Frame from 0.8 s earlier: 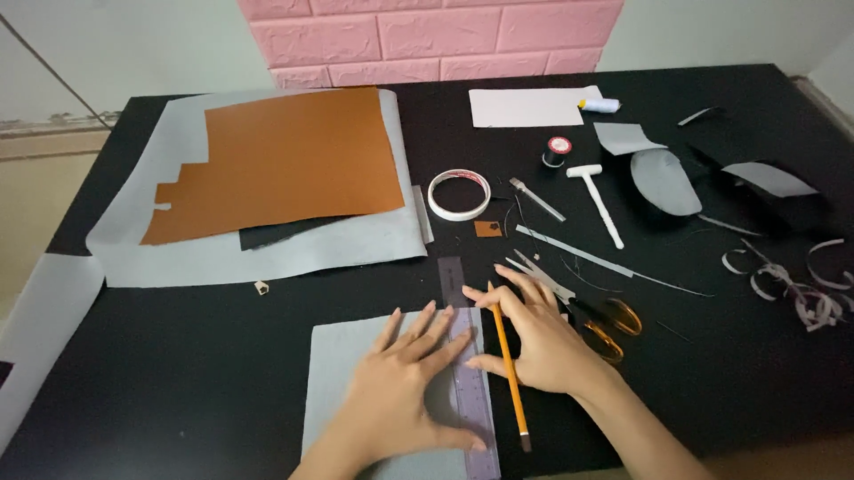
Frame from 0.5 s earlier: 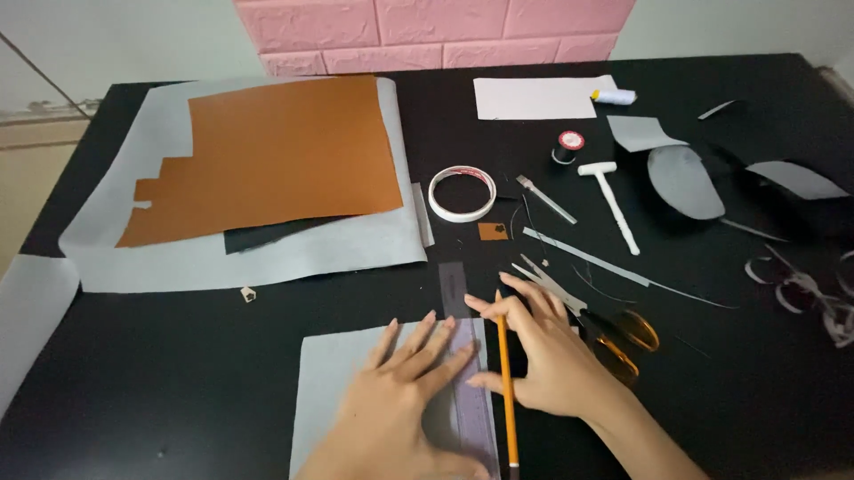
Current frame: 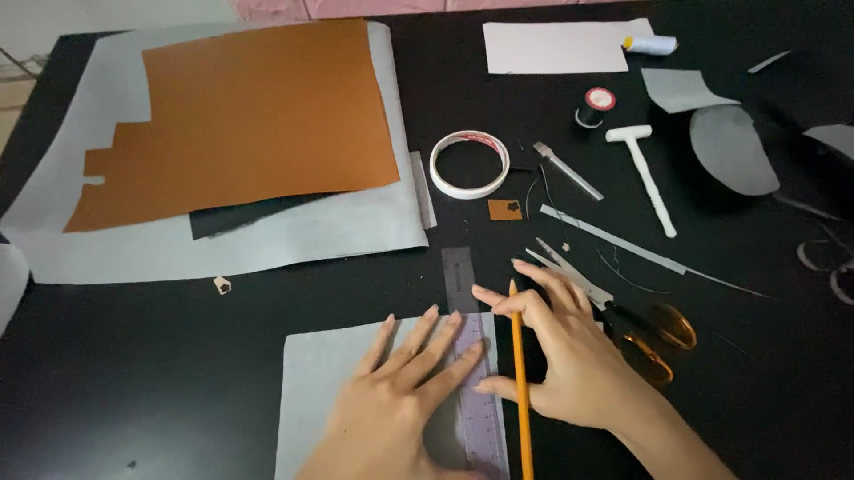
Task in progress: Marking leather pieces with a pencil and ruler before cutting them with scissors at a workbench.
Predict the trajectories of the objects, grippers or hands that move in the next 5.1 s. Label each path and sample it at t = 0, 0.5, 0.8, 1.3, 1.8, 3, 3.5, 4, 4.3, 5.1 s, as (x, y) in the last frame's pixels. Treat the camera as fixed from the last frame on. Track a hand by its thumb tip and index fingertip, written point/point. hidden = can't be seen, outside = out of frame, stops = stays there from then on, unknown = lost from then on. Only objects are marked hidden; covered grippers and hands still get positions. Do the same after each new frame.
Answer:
left hand: outside/(483, 343) (480, 477)/(482, 349) (479, 471)/(483, 351) (481, 472)/(483, 351) outside/(484, 345) stops

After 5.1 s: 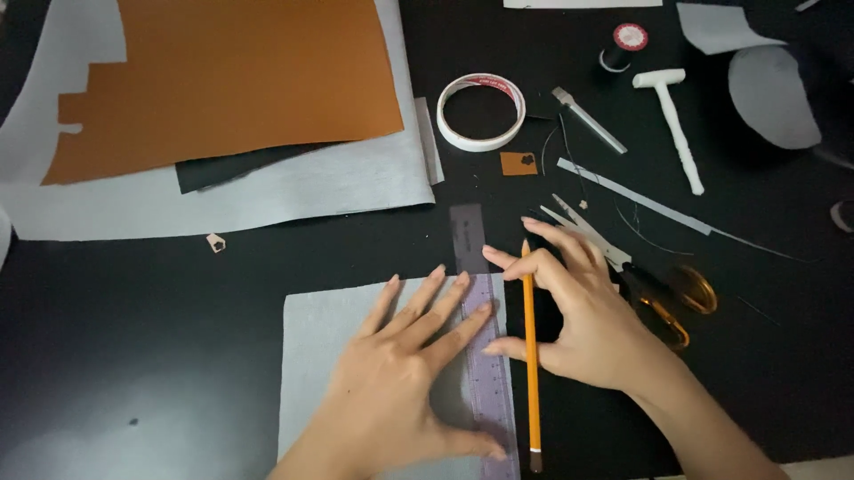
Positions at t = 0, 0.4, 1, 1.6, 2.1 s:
orange pencil: (531, 355) (531, 354) (675, 366) (619, 318) (593, 330)
right hand: (491, 351)/(506, 289) (492, 353)/(504, 289) (615, 270)/(566, 274) (515, 267)/(518, 287) (503, 279)/(512, 304)

